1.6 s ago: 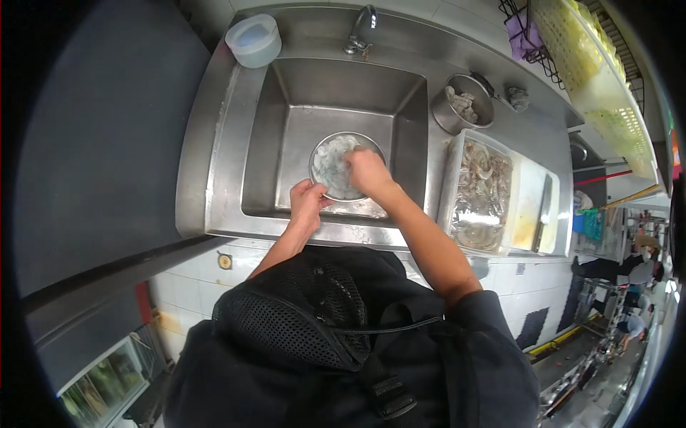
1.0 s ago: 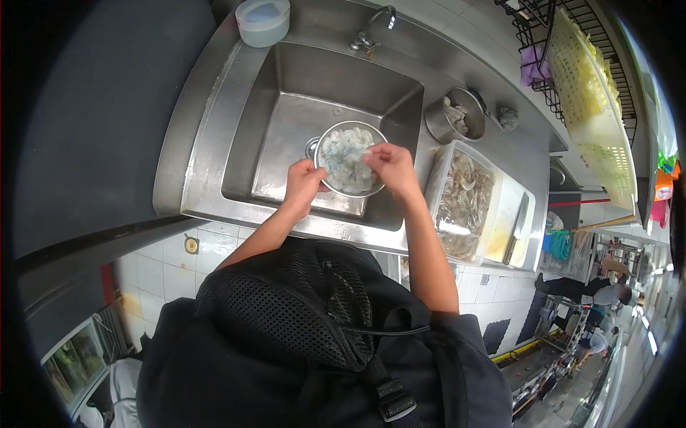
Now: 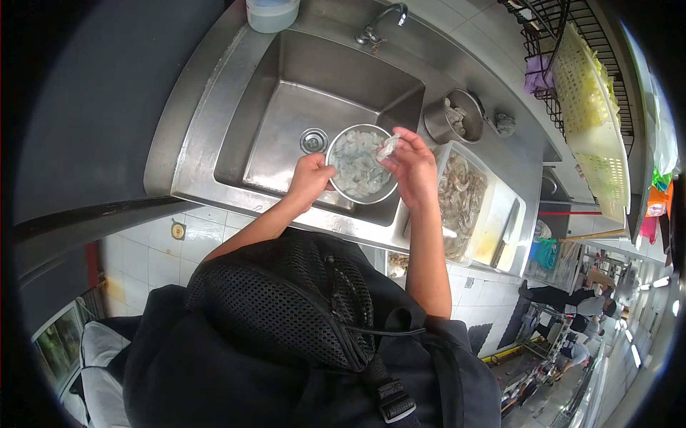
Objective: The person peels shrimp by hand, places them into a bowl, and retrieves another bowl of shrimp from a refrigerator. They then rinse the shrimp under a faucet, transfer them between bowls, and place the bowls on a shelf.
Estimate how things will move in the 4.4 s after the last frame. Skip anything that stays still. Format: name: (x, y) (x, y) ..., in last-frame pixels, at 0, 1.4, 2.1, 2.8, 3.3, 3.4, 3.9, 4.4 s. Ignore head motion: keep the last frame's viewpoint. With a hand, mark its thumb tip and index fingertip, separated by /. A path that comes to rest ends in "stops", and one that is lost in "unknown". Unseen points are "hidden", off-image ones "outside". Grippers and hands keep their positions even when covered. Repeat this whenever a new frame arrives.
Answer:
steel bowl of peeled shrimp: (363, 164) (378, 162) (376, 166) (379, 168) (362, 160) (363, 159) (359, 175) (366, 212)
single peeled shrimp: (387, 148) (405, 155) (400, 153) hidden hidden hidden hidden hidden
left hand: (334, 170)/(326, 175) (343, 167)/(335, 171) (341, 172)/(338, 173) (342, 173)/(338, 174) (331, 168)/(331, 169) (332, 166)/(330, 169) (325, 181)/(325, 182) (323, 203)/(324, 203)
right hand: (396, 148)/(392, 134) (405, 154)/(415, 140) (404, 156)/(410, 140) (358, 187)/(376, 145) (372, 161)/(374, 142) (373, 160)/(378, 138) (375, 179)/(376, 174) (394, 212)/(399, 207)

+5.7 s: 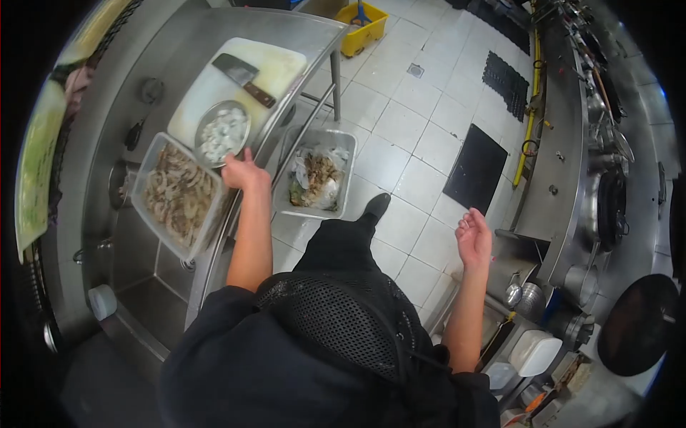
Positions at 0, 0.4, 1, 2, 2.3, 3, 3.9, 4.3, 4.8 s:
steel bowl of peeled shrimp: (223, 134) (241, 97) hidden hidden hidden hidden hidden hidden hidden
left hand: (230, 152)/(232, 153) (357, 90)/(352, 94) (428, 64)/(420, 59) outside outside outside outside outside outside
right hand: (476, 213)/(472, 212) (454, 276)/(455, 279) (526, 131)/(525, 139) (540, 51)/(541, 53) (535, 31)/(535, 31) (526, 16)/(527, 18) outside outside outside

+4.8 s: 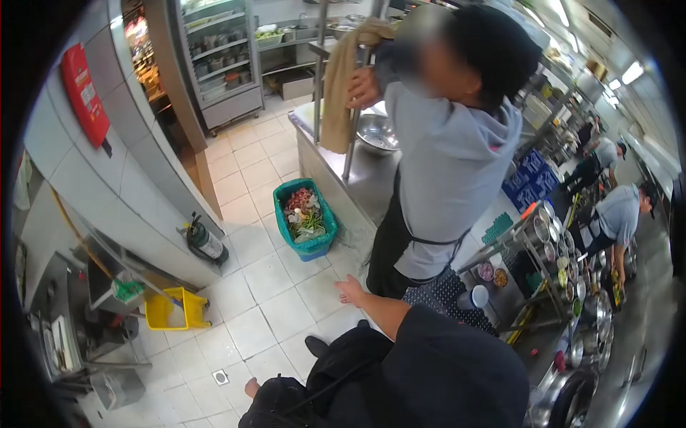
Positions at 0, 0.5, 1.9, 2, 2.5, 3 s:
left hand: (275, 318)/(274, 316) (271, 325)/(271, 323) (275, 298)/(270, 296) (273, 303)/(269, 303) (277, 303)/(274, 302) (372, 276)/(372, 273)
right hand: (333, 284)/(346, 277) (337, 275)/(349, 267) (376, 244)/(375, 244) (374, 244)/(373, 244) (388, 255)/(387, 254) (391, 265)/(392, 264)

